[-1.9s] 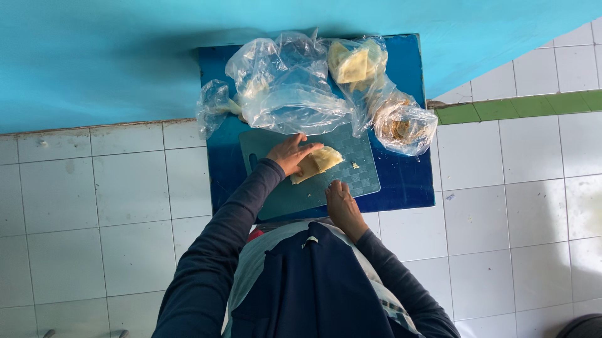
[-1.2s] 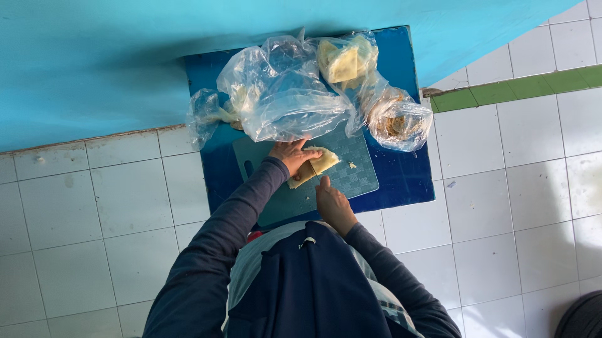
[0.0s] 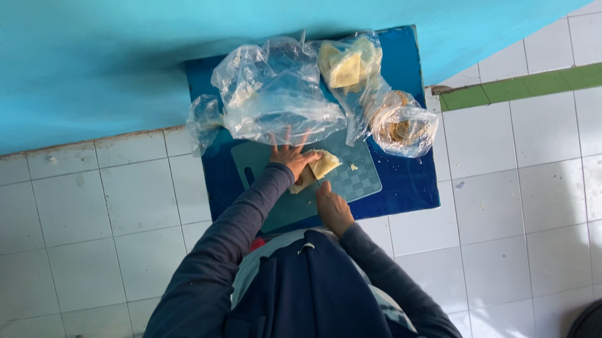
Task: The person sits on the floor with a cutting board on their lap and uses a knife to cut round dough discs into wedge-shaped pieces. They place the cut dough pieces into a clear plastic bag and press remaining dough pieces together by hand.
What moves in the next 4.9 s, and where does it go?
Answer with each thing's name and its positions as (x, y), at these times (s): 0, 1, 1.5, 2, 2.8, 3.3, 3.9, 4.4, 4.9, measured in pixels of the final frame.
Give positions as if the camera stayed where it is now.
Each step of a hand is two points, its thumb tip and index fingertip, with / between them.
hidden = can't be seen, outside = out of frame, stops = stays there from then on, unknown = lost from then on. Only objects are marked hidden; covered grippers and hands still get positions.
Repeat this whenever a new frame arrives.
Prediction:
kitchen knife: (316, 179) (327, 207) (340, 213) (321, 187) (395, 194) (424, 198) stops
folded pale dough piece: (325, 163) (328, 162) (328, 165) (328, 165) (340, 171) (333, 163) (341, 170) (317, 165) (309, 169)
pale dough wedge: hidden (303, 178) (304, 176) (306, 181) hidden hidden (340, 198) (342, 194) (337, 198)
left hand: (294, 182)/(317, 155) (301, 184)/(323, 153) (307, 178)/(303, 156) (306, 173)/(302, 160) (343, 172)/(345, 166) (329, 177)/(322, 151) (338, 168)/(344, 159) (316, 161)/(314, 153) (308, 165)/(306, 157)
right hand: (317, 192)/(326, 191) (335, 216)/(344, 215) (344, 219)/(351, 213) (326, 199)/(334, 201) (403, 188)/(409, 185) (381, 177)/(392, 163) (334, 180)/(345, 157) (358, 212)/(347, 196) (341, 217)/(330, 185)

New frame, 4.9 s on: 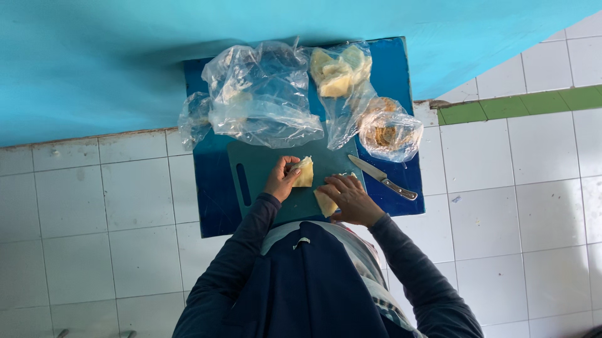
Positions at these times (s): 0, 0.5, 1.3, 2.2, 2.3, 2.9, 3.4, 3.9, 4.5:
folded pale dough piece: (302, 173) (299, 172) (310, 185) (366, 160) (353, 153) (346, 101) hidden hidden hidden
pale dough wedge: (326, 202) (334, 204) (309, 194) (363, 165) (352, 159) hidden hidden hidden hidden
left hand: (300, 168)/(298, 161) (295, 167)/(294, 159) (298, 158)/(316, 168) (347, 146)/(337, 122) (345, 136)/(342, 120) (335, 131)/(333, 128) (331, 146)/(332, 143) (341, 150)/(339, 137) (253, 137)/(262, 126)
right hand: (329, 221)/(320, 189) (334, 203)/(333, 192) (314, 190)/(313, 179) (374, 157)/(368, 150) (362, 149)/(355, 143) (334, 91)/(331, 83) (336, 67)/(349, 53) (341, 105)/(356, 83) (300, 131)/(278, 108)

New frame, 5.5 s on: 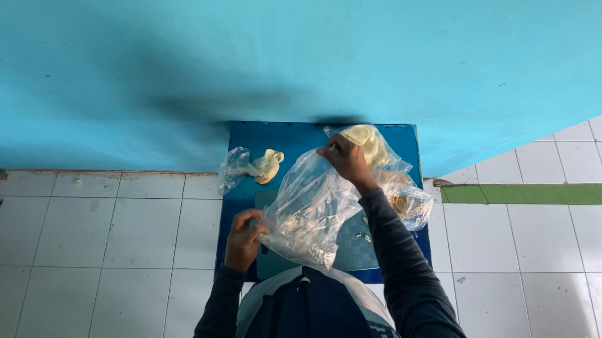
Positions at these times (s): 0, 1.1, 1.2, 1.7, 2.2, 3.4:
large empty clear plastic bag: (309, 211) (323, 191) (329, 183) (324, 160) stops
clear plastic bag of dough wedges: (367, 147) (389, 138) (396, 121) (323, 153) stops
left hand: (261, 228)/(267, 228) (292, 224)/(292, 216) (297, 215)/(298, 206) (296, 178)/(296, 170) (264, 197)/(262, 191) (206, 214)/(200, 200)
right hand: (317, 154)/(326, 150) (404, 111)/(402, 113) (416, 103)/(411, 104) (338, 152)/(336, 148) (382, 186)/(385, 177) (511, 255)/(494, 239)

